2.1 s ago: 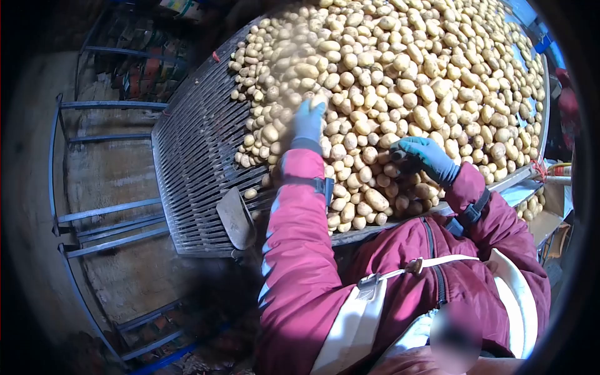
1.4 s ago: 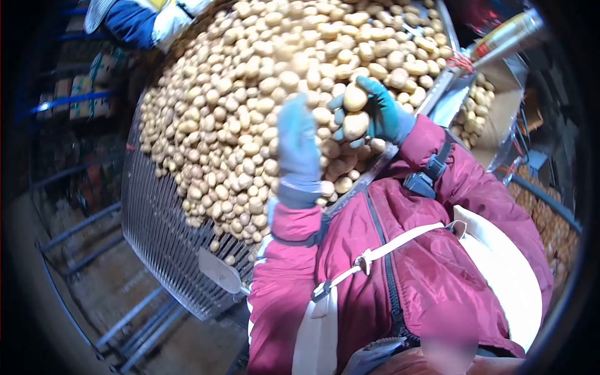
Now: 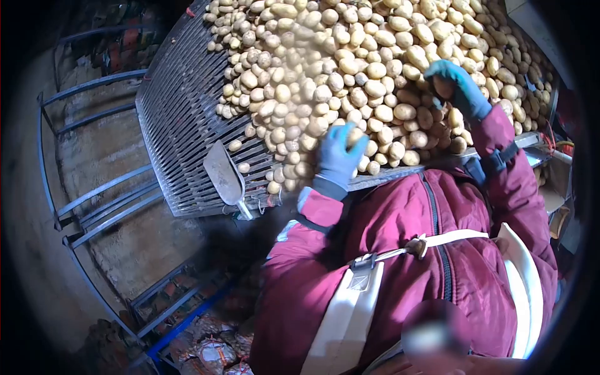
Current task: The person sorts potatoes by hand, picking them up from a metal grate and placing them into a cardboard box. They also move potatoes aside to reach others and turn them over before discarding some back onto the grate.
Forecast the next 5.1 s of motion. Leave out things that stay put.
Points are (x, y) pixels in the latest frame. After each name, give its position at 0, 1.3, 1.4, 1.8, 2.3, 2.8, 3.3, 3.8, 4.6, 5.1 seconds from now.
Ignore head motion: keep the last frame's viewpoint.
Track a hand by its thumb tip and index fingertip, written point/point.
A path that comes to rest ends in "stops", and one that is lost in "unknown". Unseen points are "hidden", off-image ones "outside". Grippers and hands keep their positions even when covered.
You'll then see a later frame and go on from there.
oval tan potato: (443, 86) (450, 124) (458, 115) (481, 88) (500, 89) (499, 89) (504, 100) hidden hidden hidden
pale yellow potato: hidden (343, 56) (386, 46) hidden hidden hidden hidden hidden hidden hidden
oval yellow potato: hidden hidden hidden hidden hidden hidden hidden hidden (407, 29) (416, 12)
left hand: (362, 144)/(356, 131) (356, 64)/(326, 45) (399, 62)/(374, 35) (470, 27)/outside outside (435, 4)/outside (487, 27)/(487, 28) (333, 18)/(328, 11) outside outside
right hand: (438, 71)/(430, 78) (436, 104)/(422, 87) (436, 104)/(421, 77) (470, 66)/(465, 52) (495, 68)/(485, 66) (492, 65)/(481, 64) (509, 68)/(490, 68) (552, 176)/(553, 164) (420, 11)/(407, 18) outside/(404, 4)

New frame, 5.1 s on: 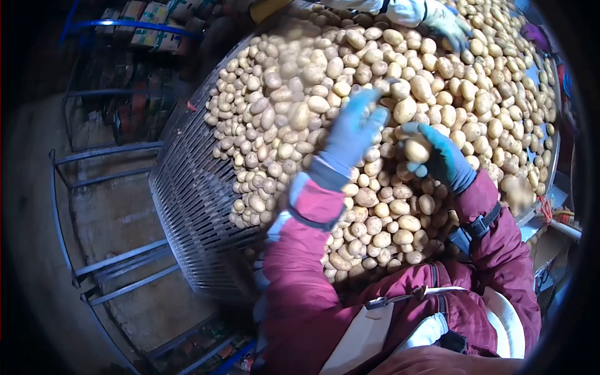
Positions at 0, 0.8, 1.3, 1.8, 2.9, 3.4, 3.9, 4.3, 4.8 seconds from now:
oval yellow potato: (416, 151) (431, 172) (425, 186) (532, 258) hidden hidden hidden hidden hidden
pale oval potato: hidden hidden hidden hidden (402, 161) (530, 233) hidden hidden hidden
oval yellow potato: hidden hidden hidden (407, 107) (447, 172) hidden hidden hidden hidden
left hand: (382, 112)/(372, 95) (332, 74)/(319, 59) (423, 158)/(421, 144) (413, 114)/(400, 98) (401, 138)/(400, 126) (373, 147)/(364, 129) (387, 139)/(371, 118) (396, 118)/(386, 94) (371, 131)/(347, 106)
right hand: (421, 128)/(405, 137) (422, 153)/(413, 153) (435, 150)/(413, 153) (532, 259)/(533, 246) (448, 148)/(435, 154) (527, 242)/(522, 229) (506, 164)/(500, 153) (454, 99)/(452, 85) (502, 75)/(506, 60)

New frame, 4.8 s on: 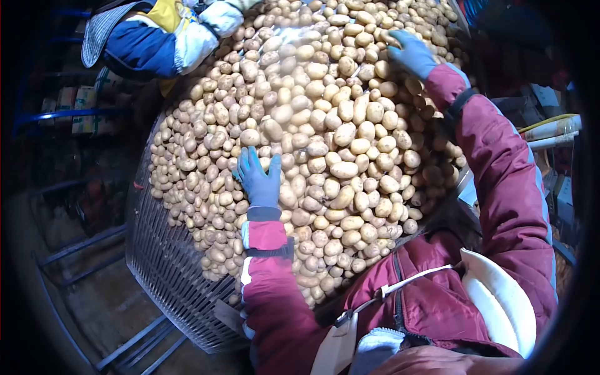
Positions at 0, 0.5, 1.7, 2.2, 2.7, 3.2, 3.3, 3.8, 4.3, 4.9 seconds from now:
oval tan potato: hidden hidden hidden hidden (371, 152) (447, 132) (434, 111) (378, 115) (431, 143) (482, 177)
left hand: (280, 158)/(252, 146) (278, 158)/(251, 146) (293, 154)/(271, 136) (356, 164)/(357, 151) (259, 183)/(247, 170) (291, 158)/(280, 146) (310, 168)/(299, 150) (323, 215)/(302, 204) (337, 190)/(326, 174) (362, 206)/(353, 189)
right hand: (390, 46)/(390, 29) (322, 99)/(330, 98) (505, 182)/(499, 176) (403, 135)/(395, 127) (362, 145)/(359, 145) (440, 113)/(432, 105) (423, 88)/(418, 80) (366, 97)/(358, 88) (372, 130)/(372, 120) (477, 189)/(476, 188)

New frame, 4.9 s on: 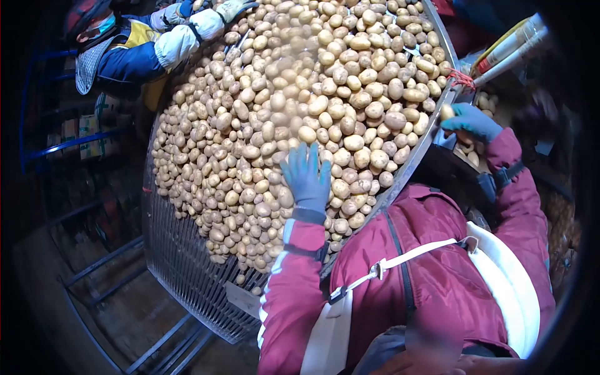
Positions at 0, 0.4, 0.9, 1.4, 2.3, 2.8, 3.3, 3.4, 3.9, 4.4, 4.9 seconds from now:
long yellow potato: hidden hidden hidden (347, 100) (393, 174) (459, 141) (479, 156) (484, 159) hidden hidden hidden
oval yellow potato: hidden hidden hidden hidden (375, 164) (453, 121) (478, 134) (483, 140) hidden hidden hidden
left hand: (324, 163)/(312, 148) (264, 126)/(251, 114) (271, 196)/(258, 188) (296, 177)/(277, 162) (368, 146)/(368, 129) (342, 132)/(331, 118) (369, 127)/(360, 100) (369, 128)/(359, 101) (368, 160)/(361, 134) (233, 240)/(220, 240) (267, 204)/(250, 193)
right hand: (444, 127)/(445, 126) (492, 126)/(493, 119) (314, 112)/(310, 98) (336, 82)/(332, 95) (371, 148)/(356, 155) (453, 107)/(438, 117) (485, 121)/(467, 125) (490, 128)/(473, 130) (508, 119)/(499, 110) (419, 110)/(414, 104) (386, 128)/(379, 120)

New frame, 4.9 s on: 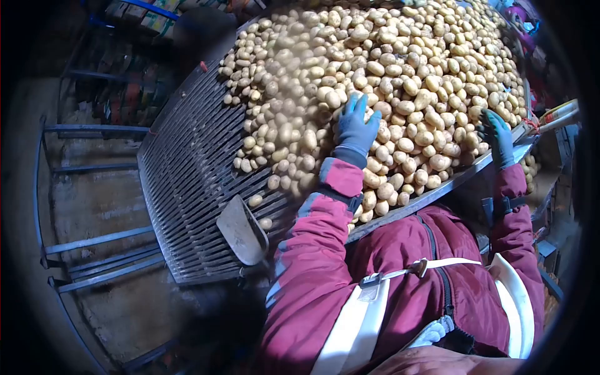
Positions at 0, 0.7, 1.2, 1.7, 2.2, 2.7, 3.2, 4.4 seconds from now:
smooth yellow potato: hidden (370, 84) (455, 93) (444, 91) (444, 93) (443, 90) (442, 92) (462, 124)
left hand: (376, 114)/(362, 95) (379, 87)/(366, 75) (328, 65)/(315, 61) (302, 23)/(290, 23) (381, 22)/(374, 16) (339, 30)/(330, 26) (262, 42)/(261, 42) (422, 61)/(431, 67)
right hand: (492, 115)/(485, 109) (449, 95)/(434, 105) (451, 84)/(445, 85) (437, 81)/(432, 86) (437, 83)/(432, 87) (437, 80)/(431, 84) (436, 85)/(431, 88) (457, 94)/(441, 108)

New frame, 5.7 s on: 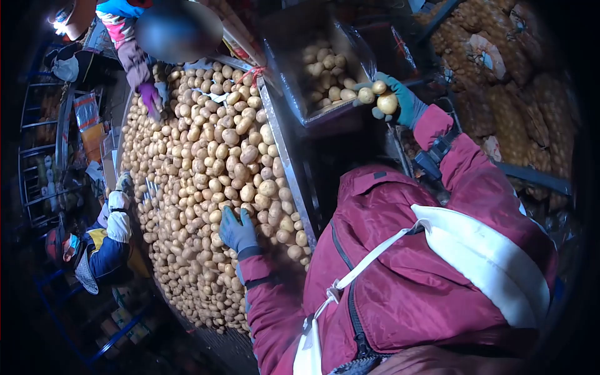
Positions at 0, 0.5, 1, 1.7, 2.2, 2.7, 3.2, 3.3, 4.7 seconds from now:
smooth yellow potato: (387, 103) (416, 93) (413, 121) (418, 113) (376, 95) hidden hidden hidden hidden
small oval potato: (367, 95) (401, 85) (398, 113) hidden hidden hidden hidden hidden hidden
small round potato: (379, 88) (413, 79) (409, 107) hidden hidden hidden hidden hidden hidden
left hand: (244, 209)/(226, 206) (245, 210)/(226, 206) (246, 211)/(228, 208) (246, 212)/(228, 207) (245, 212)/(227, 209) (238, 229)/(215, 229) (227, 228)/(206, 237) (217, 218)/(197, 227) (193, 223)/(180, 230)
right hand: (378, 73)/(357, 86) (412, 65)/(392, 76) (409, 93)/(391, 105) (416, 93)/(401, 102) (365, 74)/(360, 100) (223, 154)/(231, 167) (260, 252)/(258, 250) (255, 243)/(251, 241) (178, 180)/(177, 178)

